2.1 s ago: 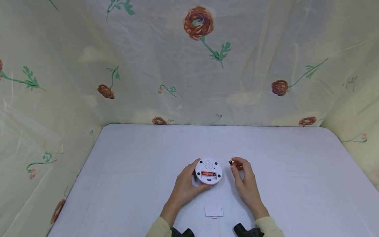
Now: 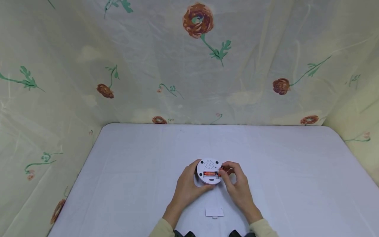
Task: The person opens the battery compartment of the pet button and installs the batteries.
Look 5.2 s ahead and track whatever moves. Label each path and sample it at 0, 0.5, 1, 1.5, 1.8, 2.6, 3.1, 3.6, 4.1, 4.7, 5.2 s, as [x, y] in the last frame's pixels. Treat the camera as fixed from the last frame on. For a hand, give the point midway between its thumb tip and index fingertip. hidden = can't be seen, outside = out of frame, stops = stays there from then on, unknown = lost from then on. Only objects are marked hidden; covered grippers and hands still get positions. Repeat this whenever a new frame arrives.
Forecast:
orange and black battery: [224, 171] [223, 173] [220, 174] [218, 174] [213, 175] [214, 178] stops
right hand: [226, 165] [223, 166] [220, 168] [218, 168] [215, 170] [211, 172] [213, 165] stops

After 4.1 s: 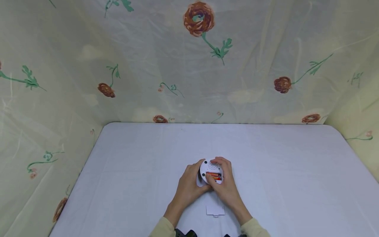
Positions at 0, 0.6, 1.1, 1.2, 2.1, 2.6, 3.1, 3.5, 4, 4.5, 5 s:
white battery cover: [215, 210] [215, 210] [215, 210] [215, 210] [215, 210] [215, 210] [215, 210] [216, 210] [216, 209] [221, 195] [218, 185]
right hand: [214, 165] [213, 165] [215, 165] [215, 165] [238, 168] [226, 190] [219, 203] [219, 205] [219, 204] [224, 191] [223, 185]

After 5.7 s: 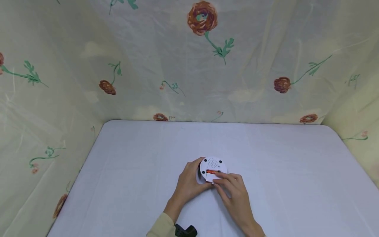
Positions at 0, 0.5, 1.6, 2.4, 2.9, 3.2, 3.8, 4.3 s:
right hand: [220, 180] [221, 175] [219, 173] [223, 166] stops

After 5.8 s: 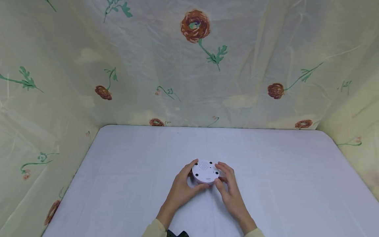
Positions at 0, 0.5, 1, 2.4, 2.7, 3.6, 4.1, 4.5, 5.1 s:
right hand: [221, 169] [217, 173] [215, 174] [219, 171] [219, 171] [214, 175] [213, 176] [215, 174] [219, 169]

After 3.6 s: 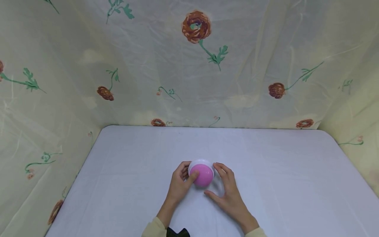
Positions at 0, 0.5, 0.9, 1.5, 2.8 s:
pink and white pet button: [201, 173] [204, 177] [206, 176] [210, 172] [208, 173]
left hand: [204, 164] [207, 167] [207, 165] [211, 168] [210, 167]

